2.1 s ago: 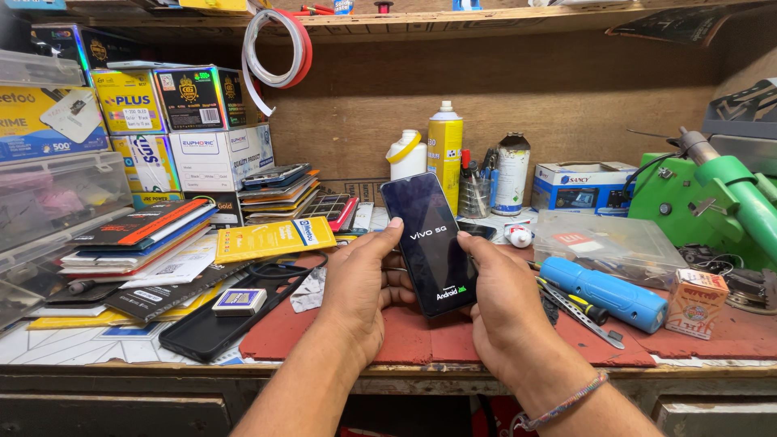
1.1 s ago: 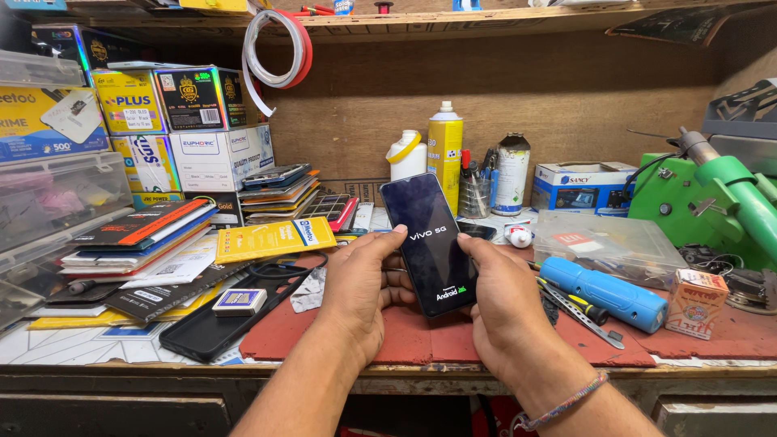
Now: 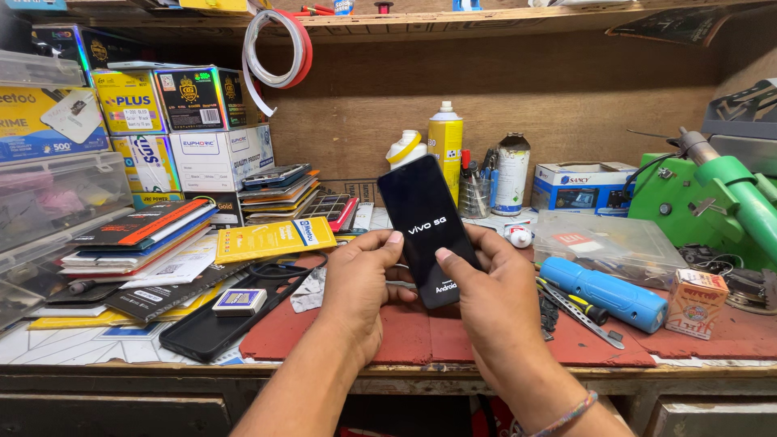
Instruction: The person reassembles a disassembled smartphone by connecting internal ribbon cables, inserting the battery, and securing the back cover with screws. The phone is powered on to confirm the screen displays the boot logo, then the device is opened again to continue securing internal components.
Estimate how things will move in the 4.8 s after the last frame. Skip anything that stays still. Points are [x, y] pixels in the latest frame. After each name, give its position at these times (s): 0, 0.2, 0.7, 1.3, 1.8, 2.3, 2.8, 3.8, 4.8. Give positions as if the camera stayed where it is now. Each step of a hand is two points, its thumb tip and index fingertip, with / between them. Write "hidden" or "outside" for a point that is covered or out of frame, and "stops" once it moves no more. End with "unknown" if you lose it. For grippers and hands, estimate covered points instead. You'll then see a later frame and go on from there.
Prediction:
smartphone with open back: [429, 231] [429, 231] [429, 223] [416, 228] [415, 227] [418, 226] [419, 226] [438, 232] [409, 249]
left hand: [400, 234]/[416, 241] [405, 233]/[419, 242] [439, 232]/[446, 239] [387, 212]/[438, 215] [413, 224]/[439, 220] [412, 226]/[438, 222] [414, 225]/[441, 225] [439, 247]/[459, 242] [403, 246]/[415, 235]
right hand: [443, 251]/[444, 230] [444, 251]/[446, 230] [442, 253]/[445, 234] [419, 275]/[429, 239] [415, 285]/[429, 245] [416, 285]/[430, 245] [417, 282]/[433, 244] [417, 285]/[454, 191] [469, 260]/[483, 217]

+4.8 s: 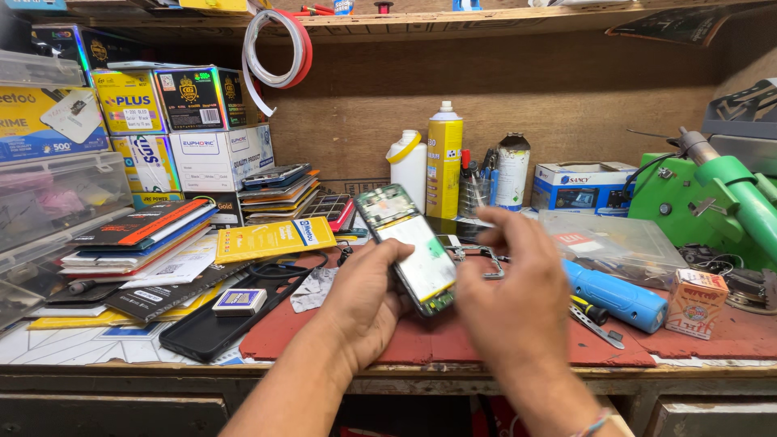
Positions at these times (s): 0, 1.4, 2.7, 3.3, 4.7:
grey metal motherboard cover plate: hidden hidden [487, 292] [490, 289] [488, 259]
right hand: [469, 260]/[483, 217] [501, 307]/[500, 261] [496, 308]/[477, 260] [492, 295]/[492, 263] [476, 271]/[487, 256]

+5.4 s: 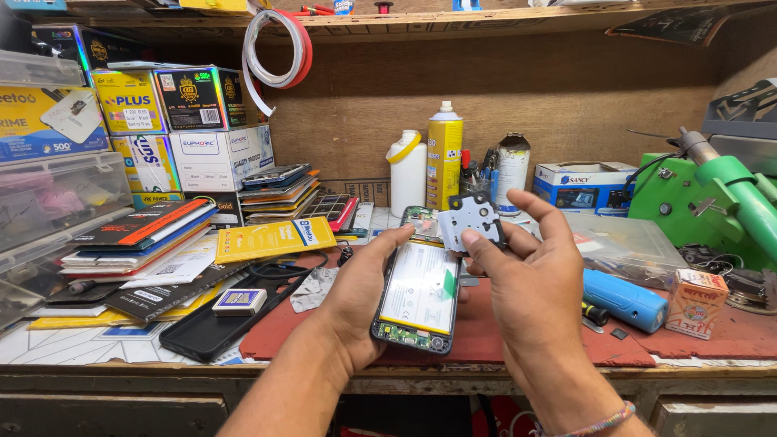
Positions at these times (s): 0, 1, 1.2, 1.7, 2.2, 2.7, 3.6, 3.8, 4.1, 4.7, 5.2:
smartphone with open back: [420, 282] [437, 302] [434, 304] [433, 313] [433, 312] [427, 307] [403, 280] [401, 278] [386, 271] [359, 260] [354, 259]
grey metal motherboard cover plate: [470, 222] [461, 241] [457, 242] [453, 250] [446, 250] [439, 244] [401, 229] [398, 227] [380, 223] [348, 214] [341, 218]
black and yellow screwdriver: [594, 313] [594, 313] [594, 313] [594, 313] [594, 313] [594, 313] [534, 281] [534, 280] [535, 281] [556, 264] [459, 257]
left hand: [409, 226]/[452, 239] [428, 233]/[464, 257] [429, 235]/[463, 258] [430, 231]/[455, 255] [439, 240]/[458, 265] [428, 235]/[449, 255] [388, 226]/[409, 238] [383, 227]/[402, 236] [367, 221]/[388, 228] [334, 215]/[353, 214] [329, 220]/[350, 217]
right hand: [468, 233]/[495, 197] [471, 236]/[486, 218] [484, 233]/[478, 232] [481, 228]/[460, 239] [479, 227]/[450, 241] [470, 233]/[445, 256] [537, 291]/[530, 260] [537, 297]/[529, 265] [541, 295]/[532, 268] [561, 258]/[558, 229] [456, 237]/[469, 206]

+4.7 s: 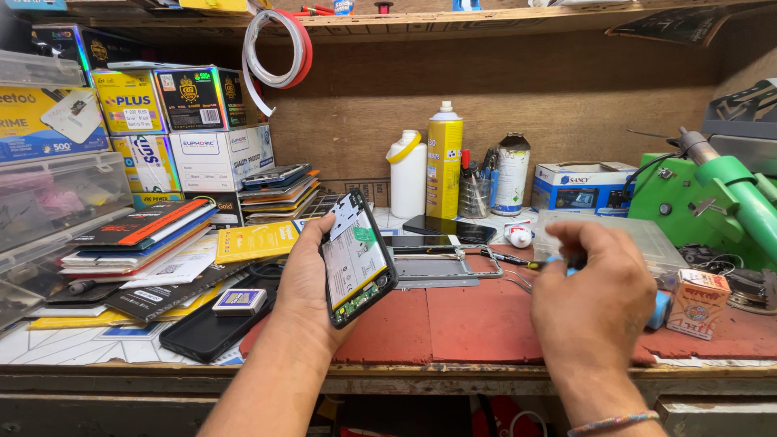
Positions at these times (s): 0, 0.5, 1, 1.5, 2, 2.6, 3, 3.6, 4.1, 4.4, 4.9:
smartphone with open back: [356, 260] [351, 259] [360, 263] [372, 269] [400, 289] [405, 295] stops
grey metal motherboard cover plate: [345, 214] [339, 218] [347, 219] [360, 219] [406, 232] [415, 237] stops
black and yellow screwdriver: [552, 263] [454, 257] [447, 245] [478, 232] [493, 207] [486, 210] [486, 211] [484, 212] [484, 212] [482, 212] [466, 201]
left hand: [331, 215]/[351, 214] [326, 220]/[347, 217] [332, 218]/[353, 220] [344, 215]/[363, 224] [391, 223]/[408, 248] [401, 227]/[416, 252] stops
right hand: [558, 258]/[555, 228] [453, 237]/[466, 206] [443, 254]/[463, 200] [472, 238]/[505, 199] [480, 218]/[539, 172] [475, 220]/[528, 176] [476, 221]/[528, 178] [472, 224]/[520, 176] [473, 225]/[518, 178] [470, 224]/[515, 177] [453, 217]/[494, 152]

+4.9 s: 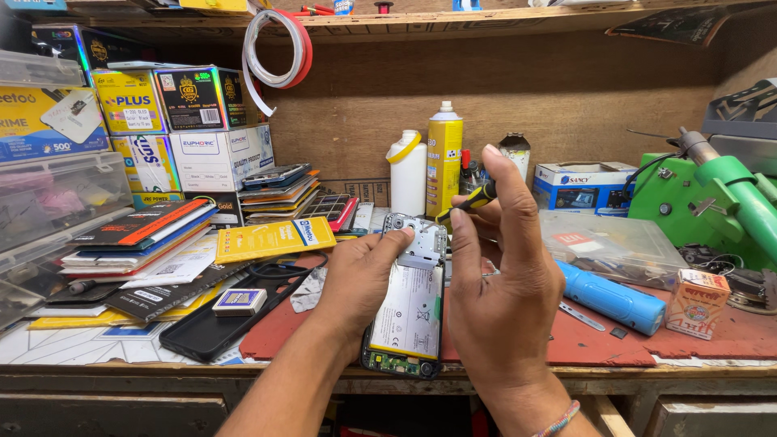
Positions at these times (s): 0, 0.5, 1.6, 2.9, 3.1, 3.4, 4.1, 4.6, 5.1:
smartphone with open back: [408, 297] [408, 302] [408, 311] stops
grey metal motherboard cover plate: [420, 242] [422, 246] [426, 256] stops
black and yellow screwdriver: [471, 200] [465, 195] [478, 184] [483, 199] [489, 201] [492, 206] [487, 204] [494, 199] [490, 206]
left hand: [405, 230]/[423, 252] [411, 233]/[424, 260] [419, 242]/[432, 266] [419, 245]/[430, 270] [418, 246]/[430, 271] [418, 246]/[431, 270] [418, 246]/[431, 271] [426, 249]/[438, 274] [419, 246]/[430, 270]
right hand: [456, 217]/[497, 152] [446, 215]/[481, 148] [454, 196]/[491, 137] [455, 215]/[503, 151] [461, 215]/[517, 154] [465, 219]/[524, 161] [457, 220]/[512, 162] [466, 204]/[515, 147] [474, 204]/[519, 157]

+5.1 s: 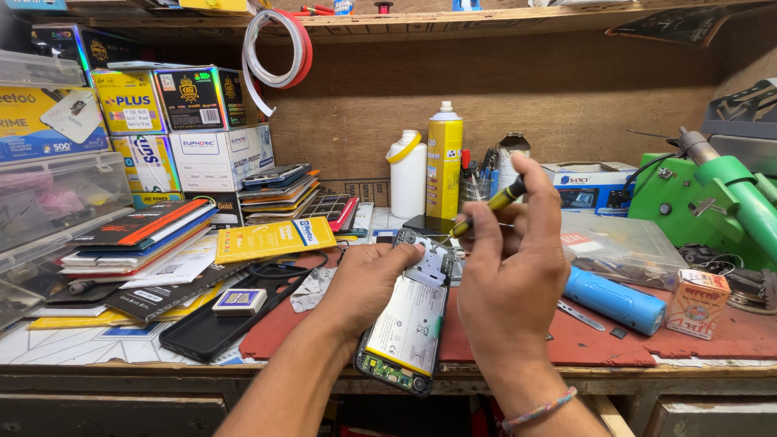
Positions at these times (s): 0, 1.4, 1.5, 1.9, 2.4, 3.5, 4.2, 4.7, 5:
smartphone with open back: [409, 313] [408, 316] [409, 314] [361, 278] stops
grey metal motherboard cover plate: [430, 259] [433, 261] [432, 259] [361, 228] stops
black and yellow screwdriver: [490, 206] [486, 198] [491, 201] [500, 235] [470, 251] [452, 253] [439, 247] [430, 252] [431, 249]
left hand: [419, 246]/[431, 269] [425, 249]/[434, 276] [423, 246]/[432, 273] [353, 223]/[363, 235] [362, 227]/[367, 239] [359, 225]/[373, 236] [354, 223]/[370, 233] stops
right hand: [474, 204]/[519, 157] [465, 207]/[498, 151] [471, 205]/[513, 152] [491, 232]/[525, 199] [461, 247]/[482, 226] [445, 249]/[473, 209] [417, 255]/[423, 285] [405, 262]/[415, 287] [402, 265]/[419, 282]

